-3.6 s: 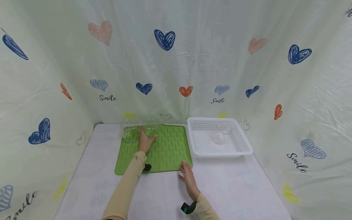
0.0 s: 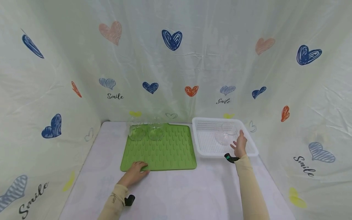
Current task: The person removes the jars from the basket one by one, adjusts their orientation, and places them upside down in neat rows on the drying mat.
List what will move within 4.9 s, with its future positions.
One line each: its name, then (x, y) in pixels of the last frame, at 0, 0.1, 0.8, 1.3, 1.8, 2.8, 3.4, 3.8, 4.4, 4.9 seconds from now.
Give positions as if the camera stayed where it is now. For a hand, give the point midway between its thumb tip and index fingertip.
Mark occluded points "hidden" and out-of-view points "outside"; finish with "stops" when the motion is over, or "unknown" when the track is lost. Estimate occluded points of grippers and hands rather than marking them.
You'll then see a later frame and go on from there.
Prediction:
clear plastic jar: (226, 134) (226, 134) (226, 134) (226, 134) (226, 134) (229, 133) (227, 131) (222, 130) (209, 127) (192, 134)
right hand: (243, 134) (241, 134) (231, 137) (229, 137) (228, 134) (231, 134) (228, 130) (223, 127) (211, 126) (193, 135)

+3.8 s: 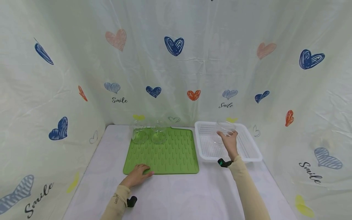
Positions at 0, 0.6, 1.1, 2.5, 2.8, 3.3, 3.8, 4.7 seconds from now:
clear plastic jar: (224, 134) (211, 131) (194, 137) (182, 148) (181, 149) (177, 152) (177, 153) (178, 148)
left hand: (149, 173) (149, 173) (148, 174) (163, 141) (174, 146) (176, 153) (175, 154) (170, 150)
right hand: (225, 131) (213, 130) (195, 139) (182, 150) (181, 151) (178, 154) (177, 156) (193, 135)

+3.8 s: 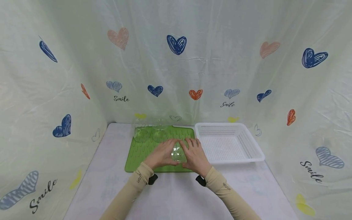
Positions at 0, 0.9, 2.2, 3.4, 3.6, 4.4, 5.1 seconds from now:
clear plastic jar: (179, 152) (180, 147) (179, 146) (182, 143) (179, 145) stops
left hand: (177, 153) (172, 149) (170, 149) (170, 148) (172, 149) stops
right hand: (179, 154) (195, 134) (189, 143) (183, 140) (180, 143) (178, 145) (186, 140)

